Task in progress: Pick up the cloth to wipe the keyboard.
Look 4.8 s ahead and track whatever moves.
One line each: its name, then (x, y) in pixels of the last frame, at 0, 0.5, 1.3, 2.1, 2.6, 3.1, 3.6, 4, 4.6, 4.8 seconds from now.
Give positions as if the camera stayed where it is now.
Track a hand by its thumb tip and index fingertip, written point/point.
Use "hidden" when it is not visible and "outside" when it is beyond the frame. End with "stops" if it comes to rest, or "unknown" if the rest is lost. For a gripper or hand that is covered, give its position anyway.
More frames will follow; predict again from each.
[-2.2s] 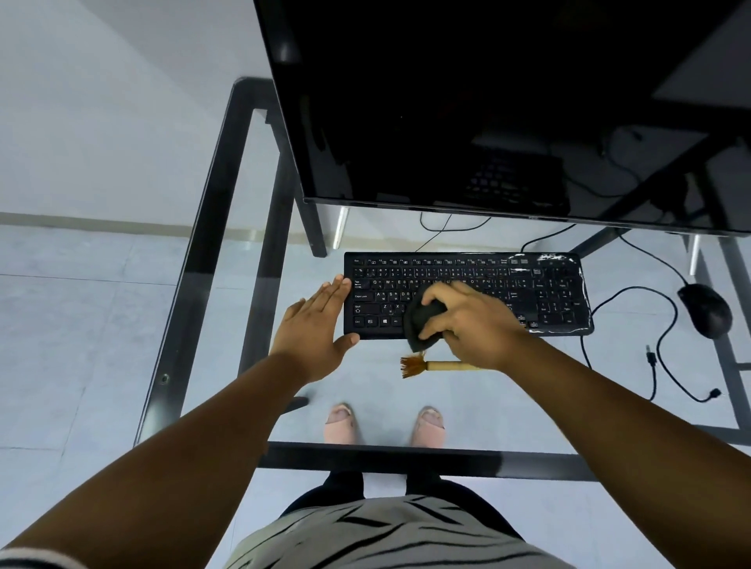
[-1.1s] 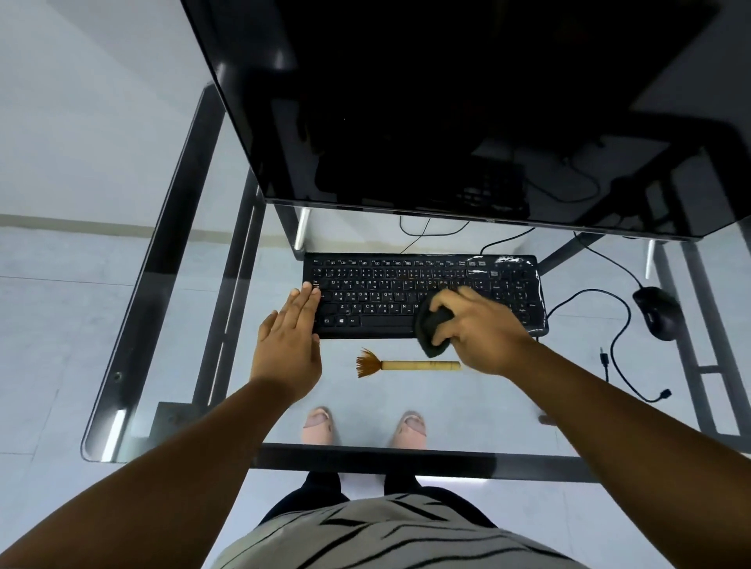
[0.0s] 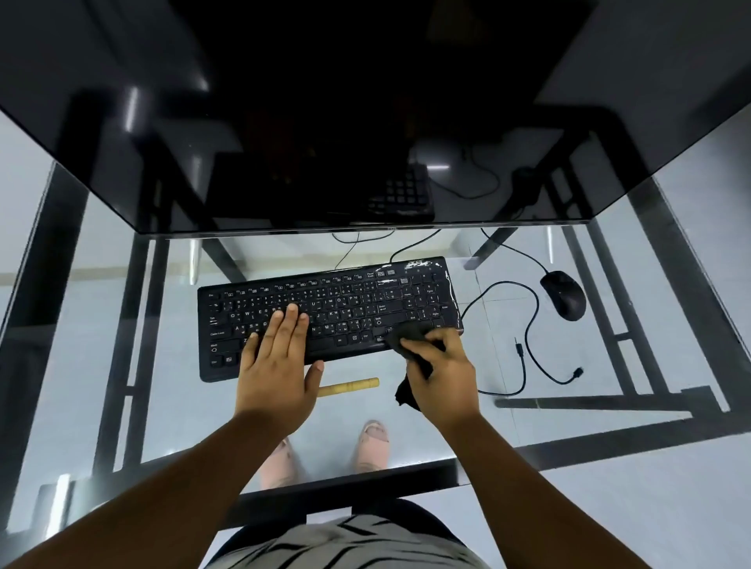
dark cleaning cloth: (413, 355) (457, 342) (443, 291) (440, 282) (413, 275) (406, 283) (407, 285) (390, 292) (359, 333) (328, 338)
left hand: (317, 357)/(300, 315) (358, 352)/(315, 287) (364, 356)/(313, 276) (362, 357)/(313, 278) (358, 358)/(312, 277) (358, 356)/(310, 278) (346, 358)/(306, 279) (331, 357)/(286, 282) (292, 366)/(246, 295) (279, 370)/(224, 299)
right hand: (412, 362)/(404, 343) (463, 336)/(459, 319) (453, 287)/(447, 274) (453, 269)/(445, 257) (421, 266)/(409, 257) (413, 274)/(401, 264) (416, 279)/(408, 270) (395, 291)/(389, 279) (367, 334)/(353, 332) (338, 345)/(320, 344)

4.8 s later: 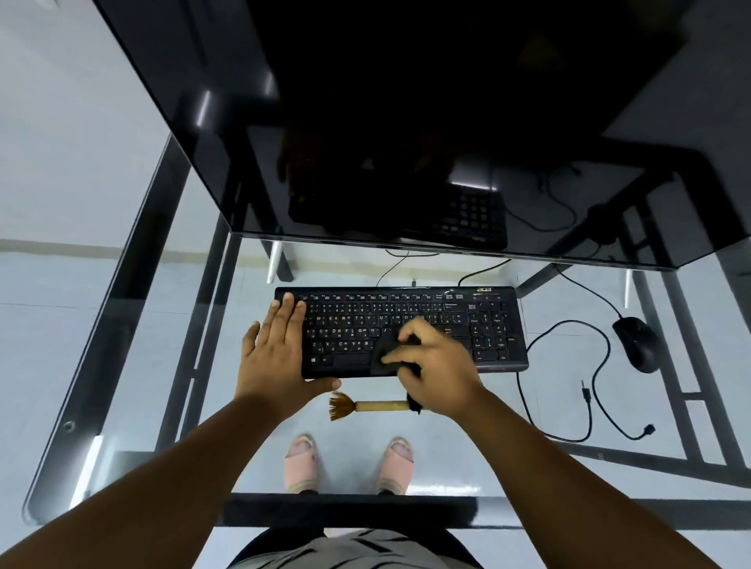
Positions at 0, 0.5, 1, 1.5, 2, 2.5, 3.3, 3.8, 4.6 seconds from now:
dark cleaning cloth: (393, 354) (405, 322) (397, 308) (361, 306) (443, 311) (461, 309) (421, 306) (471, 314) (484, 311)
left hand: (342, 378)/(299, 302) (333, 379)/(291, 296) (327, 373)/(290, 282) (324, 373)/(284, 281) (355, 365)/(313, 281) (379, 370)/(350, 280) (379, 372)/(351, 280) (379, 374)/(351, 281) (410, 375)/(385, 282)
right hand: (403, 363)/(384, 359) (410, 321)/(406, 310) (404, 294)/(396, 281) (369, 292)/(354, 282) (455, 302)/(450, 290) (474, 301)/(463, 289) (432, 297)/(419, 285) (486, 309)/(472, 295) (505, 299)/(487, 289)

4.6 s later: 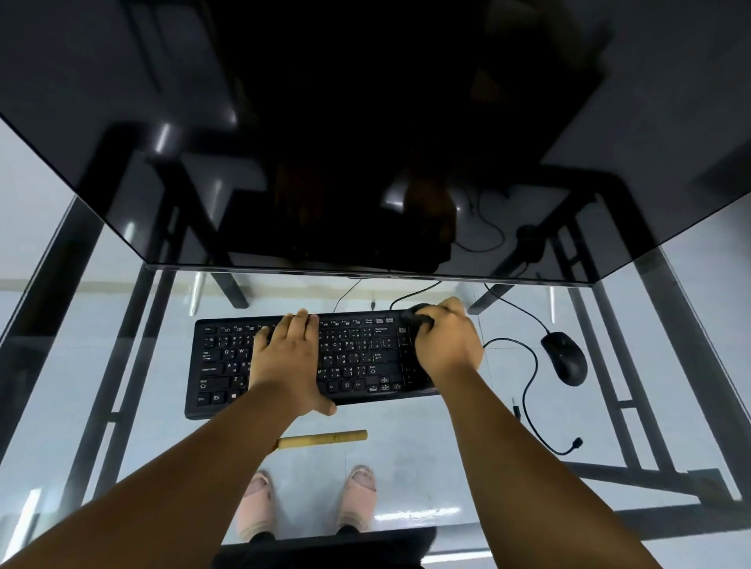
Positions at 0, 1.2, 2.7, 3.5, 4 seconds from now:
dark cleaning cloth: (414, 333) (408, 334) (401, 342) (421, 374) (430, 375)
left hand: (338, 404)/(311, 309) (339, 404)/(311, 307) (341, 400)/(307, 306) (316, 404)/(263, 320) (315, 406)/(264, 322)
right hand: (433, 320)/(417, 311) (421, 323)/(401, 314) (413, 343)/(395, 326) (448, 385)/(417, 390) (455, 394)/(429, 397)

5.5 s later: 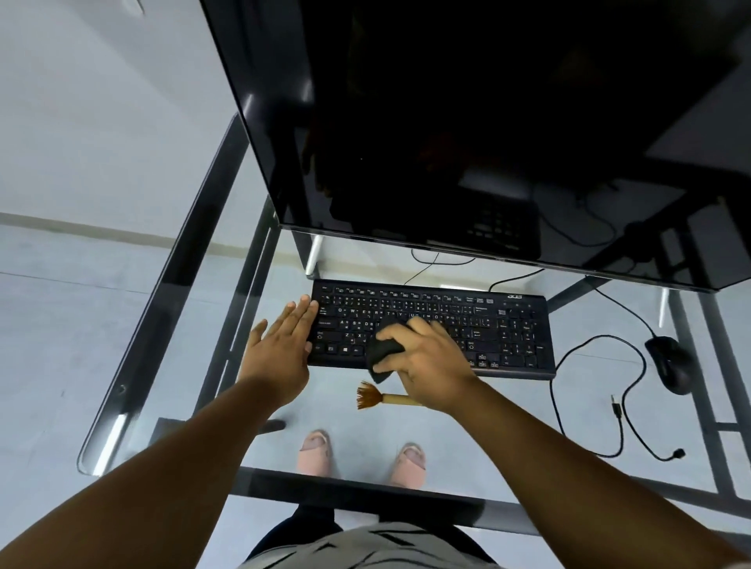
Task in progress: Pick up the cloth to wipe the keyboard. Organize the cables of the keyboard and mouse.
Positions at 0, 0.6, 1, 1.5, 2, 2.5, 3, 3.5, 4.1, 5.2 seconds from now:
dark cleaning cloth: (385, 352) (382, 307) (358, 286) (453, 319) (506, 318) (504, 315) (513, 334) (527, 352) (455, 356) (346, 417)
small wooden-handled brush: (406, 400) (406, 400) (406, 400) (406, 400) (406, 400) (406, 400) (406, 400) (406, 400) (406, 400) (428, 419)
left hand: (304, 340)/(309, 297) (303, 339)/(305, 296) (302, 338)/(303, 294) (327, 319)/(321, 284) (405, 366)/(376, 277) (407, 366)/(381, 276) (403, 340)/(377, 293) (430, 318)/(431, 305) (438, 328)/(428, 331) (350, 415)/(349, 378)
right hand: (399, 367)/(376, 370) (393, 315)/(379, 295) (368, 293)/(356, 271) (467, 323)/(457, 300) (525, 319)/(511, 298) (520, 314)/(509, 297) (519, 332)/(538, 314) (527, 347)/(527, 333) (478, 347)/(466, 335) (424, 418)/(436, 418)

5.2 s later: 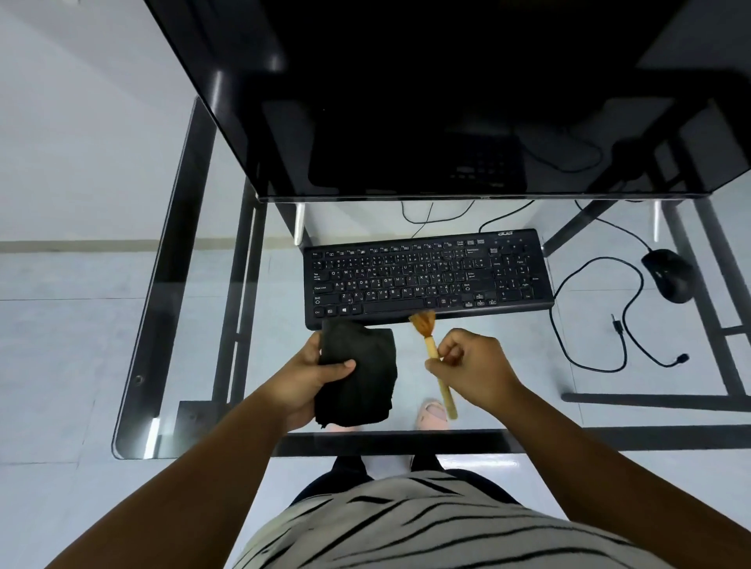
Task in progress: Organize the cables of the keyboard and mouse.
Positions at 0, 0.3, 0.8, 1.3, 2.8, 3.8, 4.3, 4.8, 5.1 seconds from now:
dark cleaning cloth: (357, 373) (369, 371) (366, 373) (366, 358) stops
black keyboard: (427, 278) (427, 278) (427, 278) (421, 279) (426, 245) stops
black wired mouse: (669, 275) (669, 275) (669, 275) (669, 275) (669, 275) (669, 275) (669, 275) (678, 267) (681, 255)
left hand: (359, 369)/(354, 336) (367, 370)/(353, 339) (368, 363)/(320, 327) (347, 295)/(297, 284) (342, 282)/(326, 241) (340, 270)/(321, 234) (447, 251)/(425, 212) (549, 256)/(526, 219) (544, 260)/(525, 221)
right hand: (431, 363)/(443, 361) (417, 368)/(434, 368) (410, 357)/(436, 360) (500, 272)/(516, 249) (503, 285)/(534, 225) (501, 277)/(534, 220) (558, 231)/(580, 200) (663, 276)/(692, 249) (661, 274)/(682, 254)

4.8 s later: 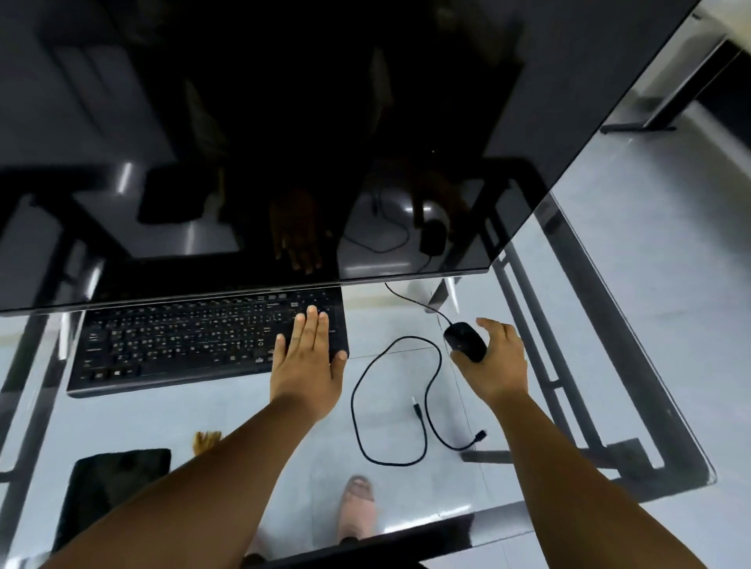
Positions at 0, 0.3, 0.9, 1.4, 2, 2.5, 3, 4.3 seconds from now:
black wired mouse: (466, 341) (464, 330) (433, 299) (430, 300) (430, 300) (430, 300) (430, 300) hidden
black USB cable: (419, 338) (419, 338) (419, 338) (419, 338) (408, 299) (367, 312) (333, 298) (308, 321)
left hand: (339, 346)/(317, 309) (339, 349)/(319, 310) (329, 339)/(301, 302) (326, 362)/(321, 345) (338, 365)/(345, 382) (263, 330)/(288, 329) (258, 336)/(267, 360) (204, 335)/(205, 315)
right hand: (455, 352)/(478, 322) (454, 349)/(471, 327) (420, 313)/(441, 299) (424, 336)/(424, 324) (416, 306)/(418, 306) (382, 319)/(379, 288) (335, 301)/(335, 296) (302, 327)/(294, 331)

